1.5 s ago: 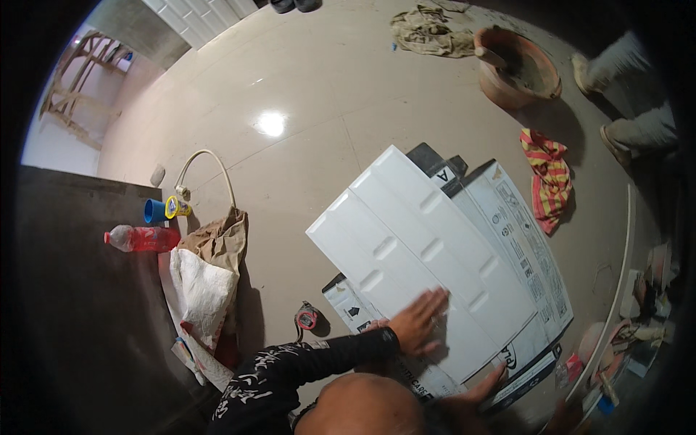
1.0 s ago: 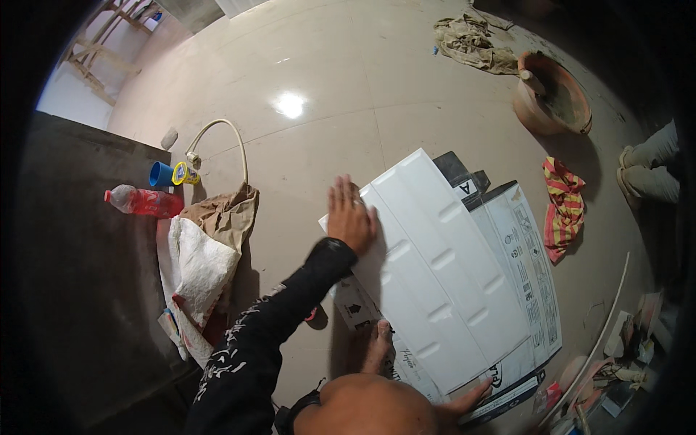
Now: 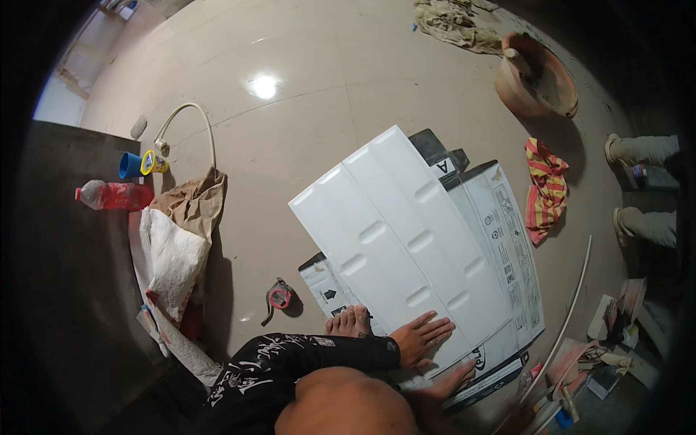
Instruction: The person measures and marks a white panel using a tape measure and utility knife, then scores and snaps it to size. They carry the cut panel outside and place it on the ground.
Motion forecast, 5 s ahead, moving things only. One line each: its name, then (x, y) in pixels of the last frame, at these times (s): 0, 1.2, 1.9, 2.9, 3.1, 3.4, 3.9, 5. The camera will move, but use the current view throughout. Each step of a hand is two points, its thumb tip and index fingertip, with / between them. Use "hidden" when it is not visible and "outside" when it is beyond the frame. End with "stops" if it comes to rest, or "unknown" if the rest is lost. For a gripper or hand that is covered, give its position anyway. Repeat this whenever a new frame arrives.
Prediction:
long beige tile strip: (565, 326) (544, 341) (545, 342) (554, 304) (553, 303) (555, 308) (554, 296) (551, 290)
slim marker pen: hidden (520, 409) (515, 415) (536, 380) (534, 380) (534, 382) hidden (531, 370)
left hand: (427, 364)/(450, 327) (429, 353)/(456, 338) (450, 366)/(471, 349) (430, 301)/(433, 259) (428, 307)/(440, 277) (364, 191)/(351, 157) (433, 329)/(442, 291) (404, 292)/(426, 275)
right hand: (456, 365)/(470, 362) (496, 412)/(501, 416) (490, 415)/(501, 419) (513, 385)/(524, 381) (514, 383)/(525, 379) (513, 386)/(527, 380) (511, 378)/(532, 363) (507, 375)/(510, 373)

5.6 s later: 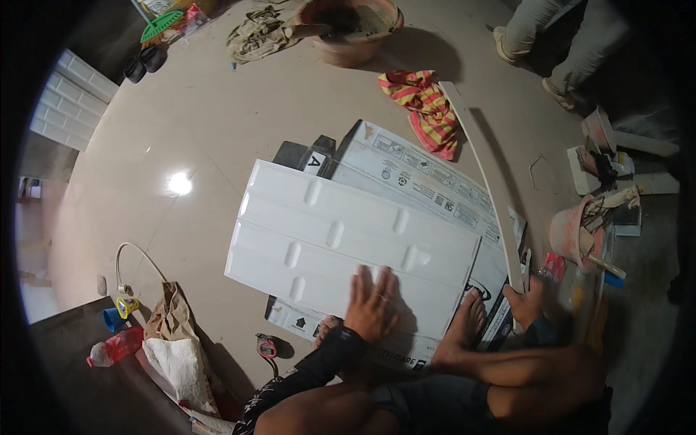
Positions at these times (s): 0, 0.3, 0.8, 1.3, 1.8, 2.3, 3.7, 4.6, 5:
long beige tile strip: (494, 185) (460, 169) (451, 155) (487, 175) (521, 196) (527, 196) (534, 203) (526, 199) (528, 199)
slim marker pen: (527, 270) (517, 254) (501, 233) (496, 258) hidden hidden (507, 255) (485, 236) hidden
left hand: (396, 314)/(392, 276) (381, 323)/(385, 313) (321, 306)/(318, 324) (310, 285)/(297, 299) (318, 256)/(308, 268) (328, 267)/(318, 251) (337, 281)/(310, 247) (337, 279)/(308, 247) (329, 276)/(306, 247)
right hand: (507, 287)/(514, 284) (496, 269)/(507, 263) (490, 246)/(501, 239) (482, 267)/(496, 269) (489, 266)/(498, 276) (494, 258)/(506, 269) (504, 263)/(514, 270) (477, 251)/(483, 251) (486, 257)/(495, 253)

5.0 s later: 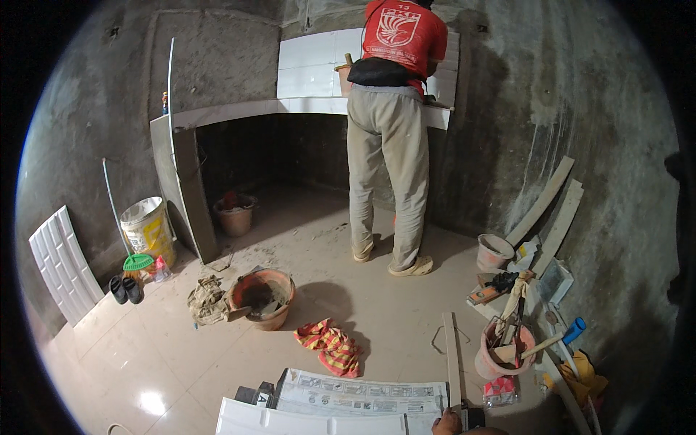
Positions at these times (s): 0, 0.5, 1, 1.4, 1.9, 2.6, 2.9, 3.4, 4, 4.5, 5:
white embossed tile panel: (311, 422) (311, 422) outside outside outside hidden hidden hidden hidden hidden hidden
right hand: (438, 420)/(446, 414) (417, 416)/(428, 399) outside/(384, 410) (381, 433)/(388, 414) (365, 433)/(383, 422) (196, 350)/(283, 343) (93, 264)/(130, 272) (34, 259)/(54, 253) unknown

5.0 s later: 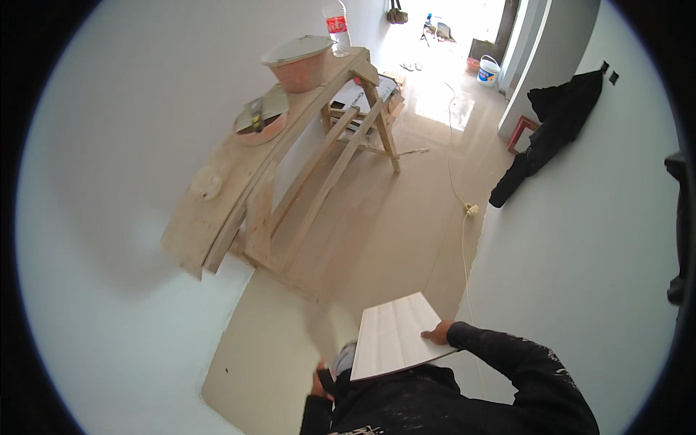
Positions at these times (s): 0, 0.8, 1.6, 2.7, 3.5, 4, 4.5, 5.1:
white embossed tile panel: (397, 335) (460, 154) (476, 98) (444, 32) (452, 16) (468, 15) (472, 12) (481, 12)
left hand: (324, 357)/(333, 353) (431, 146)/(431, 155) (413, 54)/(413, 57) (423, 32)/(425, 37) (443, 9)/(446, 14) (462, 8)/(464, 12) (466, 6)/(468, 9) (478, 6)/(479, 8)
right hand: (420, 334)/(438, 332) (478, 162)/(493, 180) (486, 95)/(492, 107) (452, 30)/(457, 37) (458, 18)/(463, 25) (473, 17)/(476, 22) (477, 14)/(480, 18) (485, 16)/(483, 19)

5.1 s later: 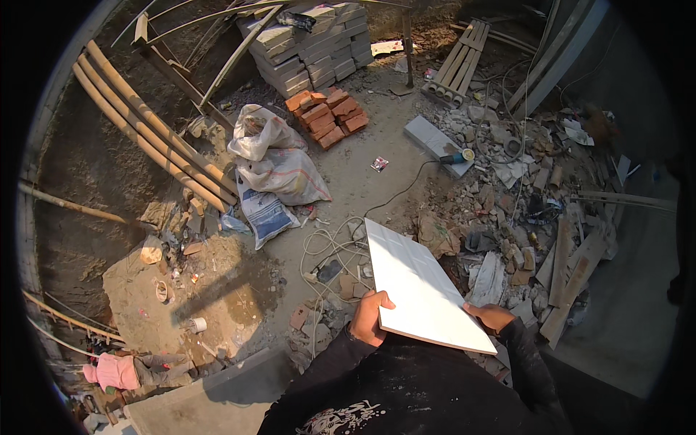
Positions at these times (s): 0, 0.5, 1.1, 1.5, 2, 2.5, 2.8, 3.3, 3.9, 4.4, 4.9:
white embossed tile panel: (419, 288) (398, 166) (419, 114) (427, 83) (416, 60) (414, 41) (413, 60) (432, 65) (414, 92) (420, 83) (436, 89)
left hand: (388, 304)/(401, 294) (375, 139)/(387, 142) (408, 64)/(419, 83) (419, 46)/(424, 54) (410, 35)/(414, 43) (398, 23)/(405, 32) (409, 31)/(412, 41) (440, 37)/(440, 49) (447, 82)/(440, 92) (448, 84)/(442, 90) (468, 91)/(457, 91)
right hand: (465, 304)/(468, 323) (428, 191)/(425, 211) (430, 153)/(417, 168) (448, 121)/(438, 135) (449, 95)/(442, 105) (446, 85)/(429, 96) (419, 84)/(411, 99) (417, 72)/(407, 96) (313, 54)/(316, 58) outside outside

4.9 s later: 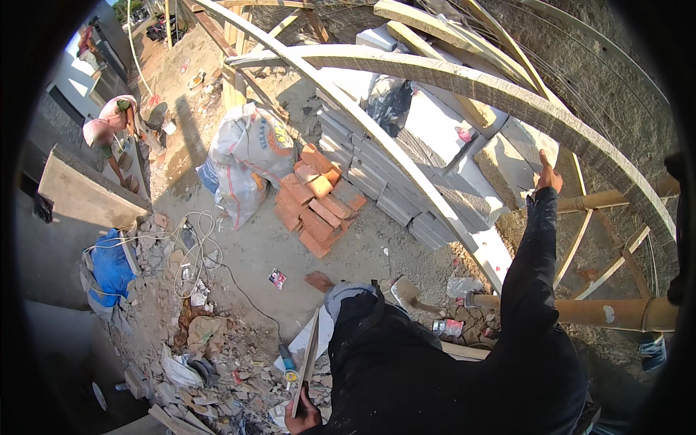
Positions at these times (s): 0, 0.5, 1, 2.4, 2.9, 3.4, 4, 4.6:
white embossed tile panel: (307, 359) (311, 353) (324, 346) (223, 341) (169, 321) (136, 335) (118, 348) (129, 328)
small clear water bottle: (122, 387) (122, 387) (122, 387) (122, 387) (122, 387) (122, 387) (122, 387) (134, 395)
left hand: (281, 400)/(292, 387) (298, 399)/(297, 388) (322, 390)/(319, 376) (241, 361)/(242, 354) (174, 333)/(181, 330) (138, 341)/(142, 338) (107, 340)/(113, 340) (138, 349)/(141, 352)
right hand: (540, 152)/(545, 172) (532, 154)/(541, 167) (540, 139)/(545, 147) (290, 167)/(293, 169) (190, 214)/(191, 211) (140, 228)/(139, 225) (101, 359)/(106, 355) (130, 391)/(132, 385)

